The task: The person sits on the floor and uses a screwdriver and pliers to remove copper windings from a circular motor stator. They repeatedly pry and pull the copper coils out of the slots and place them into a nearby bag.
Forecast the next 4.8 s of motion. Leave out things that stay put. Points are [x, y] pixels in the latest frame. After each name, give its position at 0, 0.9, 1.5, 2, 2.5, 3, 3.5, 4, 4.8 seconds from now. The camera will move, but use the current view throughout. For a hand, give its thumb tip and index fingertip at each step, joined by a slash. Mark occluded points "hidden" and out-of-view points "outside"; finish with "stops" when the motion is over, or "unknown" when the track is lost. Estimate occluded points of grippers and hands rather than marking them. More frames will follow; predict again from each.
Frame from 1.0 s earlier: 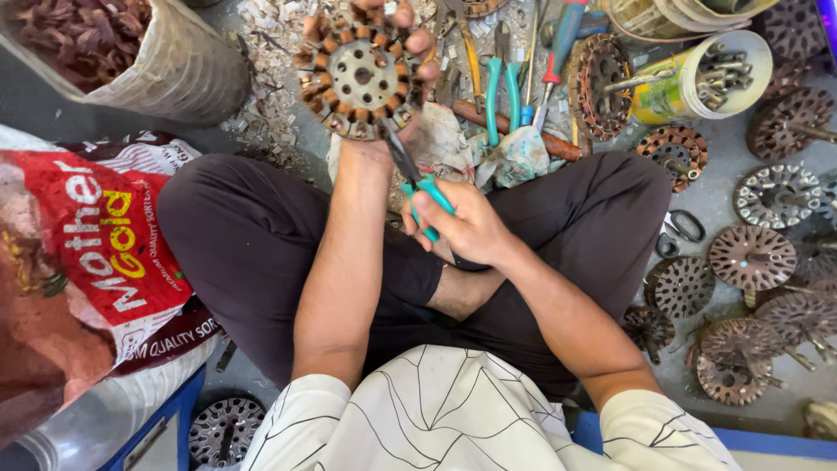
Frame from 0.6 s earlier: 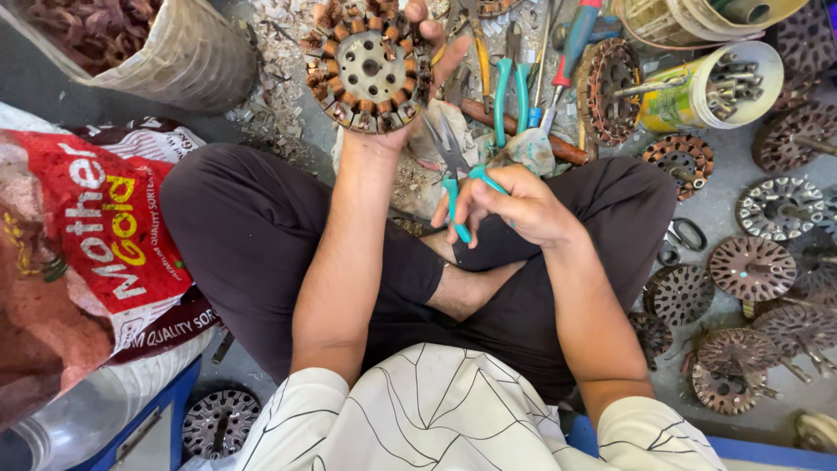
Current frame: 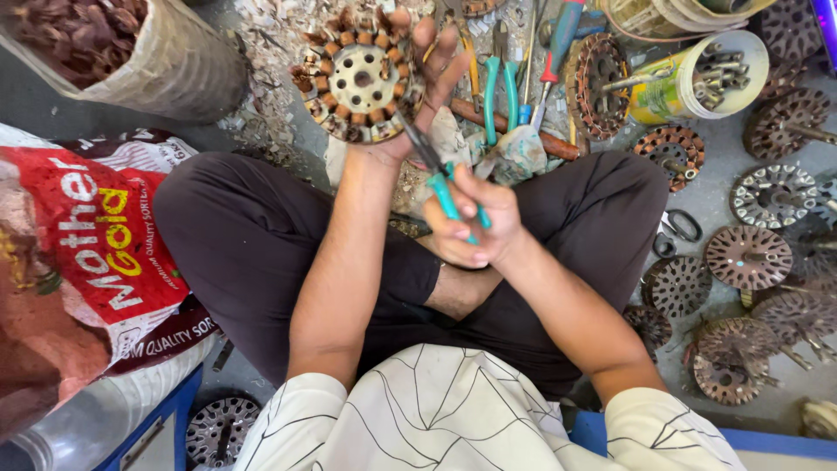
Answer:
round motor stator with copper windings: [361, 77] [348, 81] [364, 83] [347, 87] [366, 97] [363, 77] [372, 67] [380, 59] [371, 87]
teal-handled needle-nose pliers: [439, 173] [409, 189] [435, 170] [391, 202] [430, 186] [374, 166] [160, 89] [463, 138] [395, 166]
left hand: [354, 39]/[399, 21] [325, 37]/[353, 21] [347, 36]/[402, 27] [312, 74]/[344, 29] [353, 38]/[384, 38] [332, 16]/[361, 16] [324, 54]/[363, 13] [345, 45]/[366, 19] [345, 63]/[368, 29]
right hand: [463, 169]/[473, 214] [426, 200]/[432, 235] [449, 188]/[446, 217] [418, 213]/[405, 264] [453, 194]/[456, 237] [417, 172]/[438, 211] [220, 66]/[240, 130] [479, 149]/[471, 175] outside

